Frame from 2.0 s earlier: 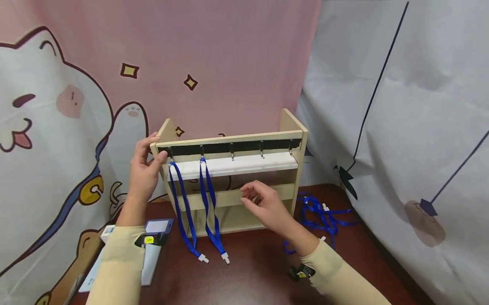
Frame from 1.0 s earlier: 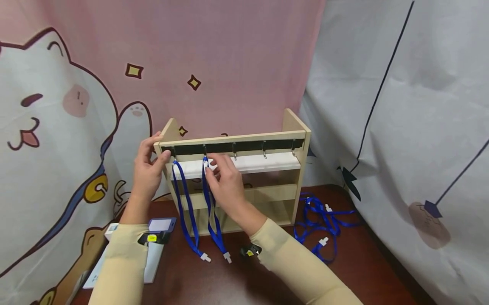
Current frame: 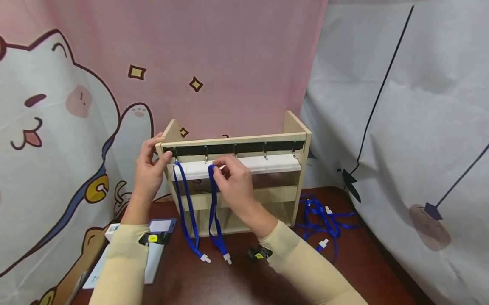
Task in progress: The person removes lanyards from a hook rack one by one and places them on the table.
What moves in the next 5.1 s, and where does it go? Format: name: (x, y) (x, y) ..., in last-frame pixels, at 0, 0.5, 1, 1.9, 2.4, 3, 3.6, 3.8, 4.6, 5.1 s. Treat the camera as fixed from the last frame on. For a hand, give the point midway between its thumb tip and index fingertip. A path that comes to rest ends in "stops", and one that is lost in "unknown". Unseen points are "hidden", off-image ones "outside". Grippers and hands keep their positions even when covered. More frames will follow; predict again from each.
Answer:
blue lanyard with white clip: (214, 212) (232, 203) (265, 190) (280, 187) (275, 198) (274, 214) (267, 226) (265, 231) (262, 248) (259, 252)
right hand: (219, 166) (247, 151) (278, 135) (296, 137) (291, 151) (289, 168) (281, 184) (281, 190) (279, 222) (272, 239)

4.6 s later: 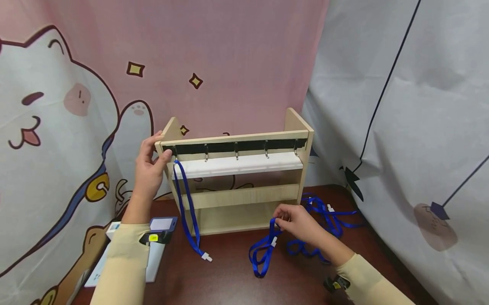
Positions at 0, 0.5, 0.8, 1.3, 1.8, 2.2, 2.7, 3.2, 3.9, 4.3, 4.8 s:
blue lanyard with white clip: (263, 249) (259, 252) (257, 254) (255, 256) (255, 258) (246, 273) stops
right hand: (280, 222) (273, 238) (269, 248) (264, 255) (262, 251) (248, 229) (205, 193) (183, 171) (180, 164) (181, 165) (184, 168)

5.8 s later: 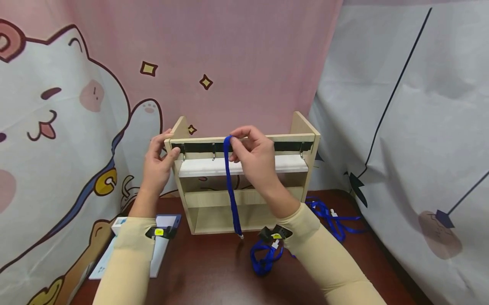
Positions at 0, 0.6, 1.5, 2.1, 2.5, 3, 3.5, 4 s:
blue lanyard with white clip: (230, 188) (233, 203) (216, 232) (215, 248) (212, 257) (210, 264) stops
right hand: (236, 138) (240, 155) (223, 187) (225, 211) (224, 227) (226, 238) (229, 245) (232, 246)

